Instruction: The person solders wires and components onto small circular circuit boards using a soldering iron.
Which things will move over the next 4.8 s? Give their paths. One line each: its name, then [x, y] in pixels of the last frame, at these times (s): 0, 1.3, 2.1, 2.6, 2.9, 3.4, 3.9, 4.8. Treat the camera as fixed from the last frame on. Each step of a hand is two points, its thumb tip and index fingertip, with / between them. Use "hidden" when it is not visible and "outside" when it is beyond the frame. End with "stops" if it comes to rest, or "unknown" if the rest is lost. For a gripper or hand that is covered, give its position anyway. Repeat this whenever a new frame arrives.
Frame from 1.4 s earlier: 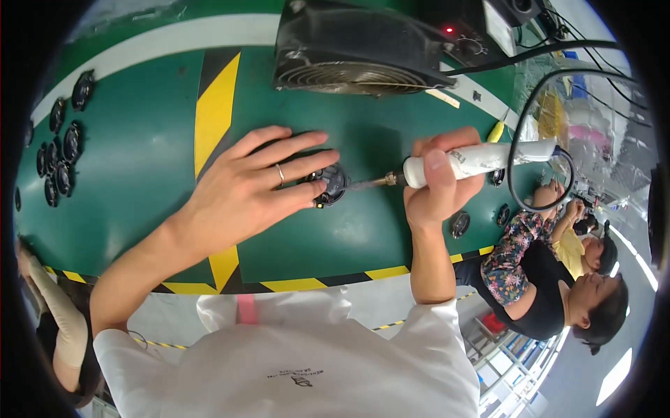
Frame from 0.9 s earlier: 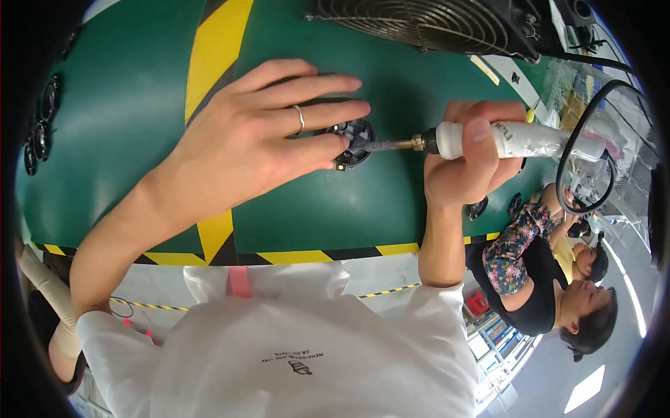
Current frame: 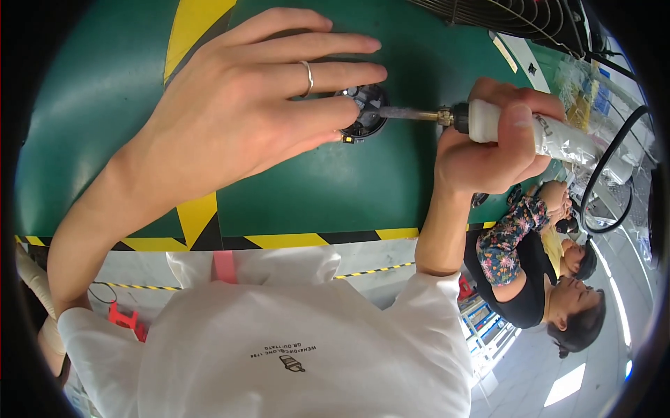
white soldering iron: [508, 125] [506, 115] [506, 108] [504, 111] [500, 110] [512, 121] [569, 181] [563, 167]
round black circuit board housing: [360, 112] [357, 113] [356, 113] [356, 110] [355, 112] [352, 112] [449, 148] [476, 166]
left hand: [332, 132]/[341, 109] [332, 123]/[358, 77] [334, 134]/[372, 84] [333, 138]/[371, 87] [335, 139]/[375, 86] [345, 148]/[394, 99] [430, 179]/[447, 118] [260, 102]/[247, 70]
right hand: [514, 100]/[508, 101] [523, 100]/[514, 85] [524, 93]/[516, 76] [524, 95]/[513, 79] [520, 91]/[508, 78] [546, 111]/[534, 98] [596, 183]/[582, 179] [586, 166]/[573, 151]

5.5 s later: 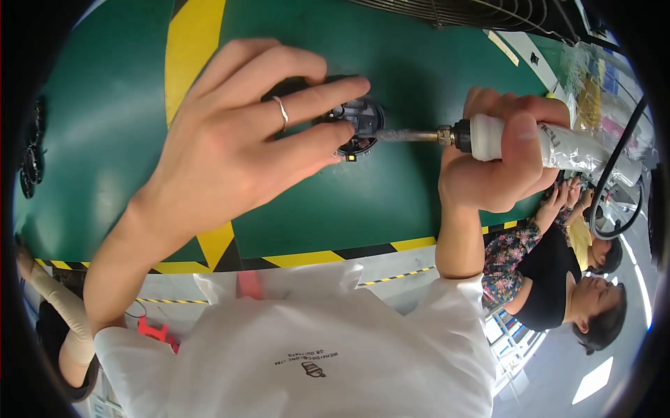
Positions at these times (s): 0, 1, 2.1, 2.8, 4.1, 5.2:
white soldering iron: [507, 140] [500, 129] [504, 121] [504, 117] [501, 122] [507, 115]
round black circuit board housing: [355, 126] [352, 130] [352, 130] [349, 131] [346, 134] [339, 130]
left hand: [312, 159]/[326, 125] [323, 159]/[337, 128] [319, 160]/[333, 130] [324, 150]/[351, 107] [332, 143]/[342, 103] [319, 149]/[338, 103]
right hand: [520, 110]/[519, 107] [513, 102]/[501, 94] [515, 94]/[510, 85] [522, 93]/[515, 83] [520, 98]/[509, 92] [545, 109]/[534, 93]

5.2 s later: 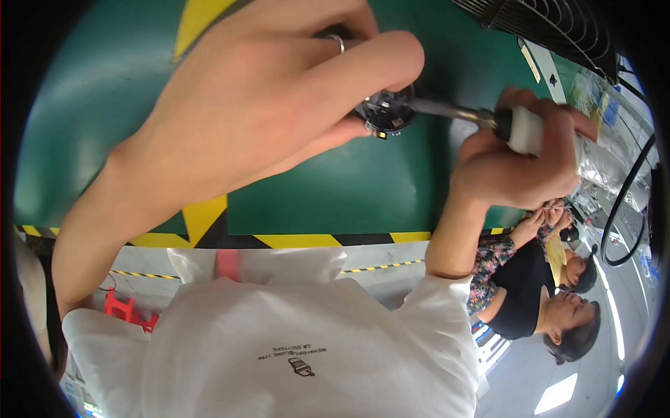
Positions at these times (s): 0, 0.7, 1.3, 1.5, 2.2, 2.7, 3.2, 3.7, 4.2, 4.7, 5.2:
white soldering iron: [537, 135] [585, 192] [574, 176] [574, 172] [539, 141] [534, 140] [534, 136] [535, 145] [540, 134] stops
round black circuit board housing: hidden hidden hidden [275, 7] [399, 102] [399, 104] [398, 103] [381, 113] [399, 105] stops
left hand: [358, 121]/[401, 77] [434, 167]/[462, 138] unknown
right hand: [574, 139]/[565, 122] [601, 202]/[598, 190] [599, 190]/[595, 170] [599, 184]/[592, 164] [554, 120]/[554, 116] [548, 119]/[543, 115] [552, 117]/[543, 112] [554, 129]/[554, 119] [562, 119]/[555, 109] [555, 114]/[549, 106] [560, 117]/[552, 108]

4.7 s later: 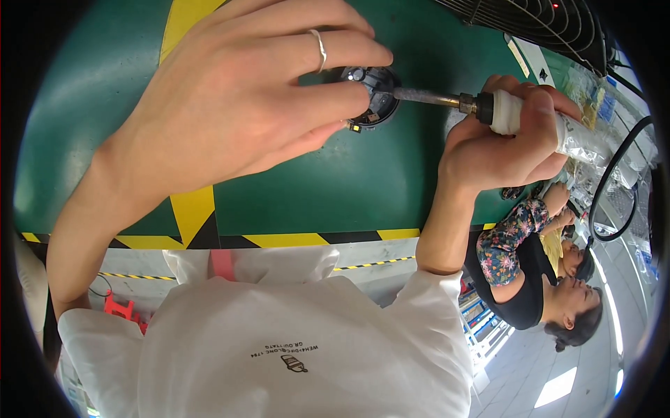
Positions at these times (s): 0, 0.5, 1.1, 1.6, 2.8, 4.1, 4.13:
white soldering iron: [522, 117] [525, 118] [524, 121] [524, 124] [518, 135] [561, 135] [561, 138]
left hand: [323, 124]/[317, 97] [331, 116]/[319, 89] [321, 126]/[300, 98] stops
right hand: [542, 98]/[536, 90] [547, 101]/[538, 92] [540, 99]/[536, 97] [539, 98]/[536, 102] [530, 118]/[540, 108] [589, 154]/[580, 134] [590, 154]/[581, 135]

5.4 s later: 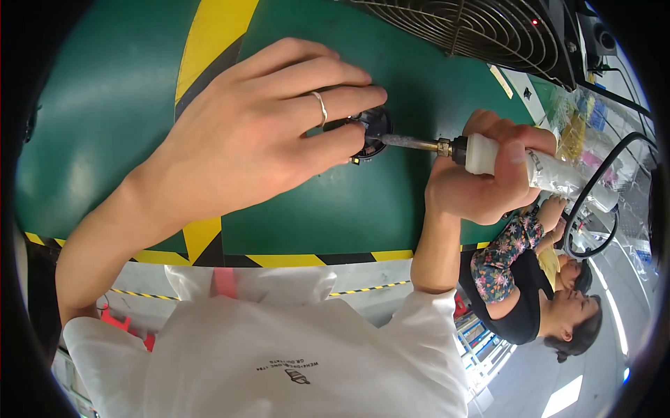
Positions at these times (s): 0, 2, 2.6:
white soldering iron: [498, 159] [504, 145] [502, 143]
left hand: [322, 155]/[335, 133] [332, 155]/[355, 132] [333, 152]/[391, 101]
right hand: [515, 148]/[512, 139] [520, 129]/[513, 125] [523, 130]/[515, 120]

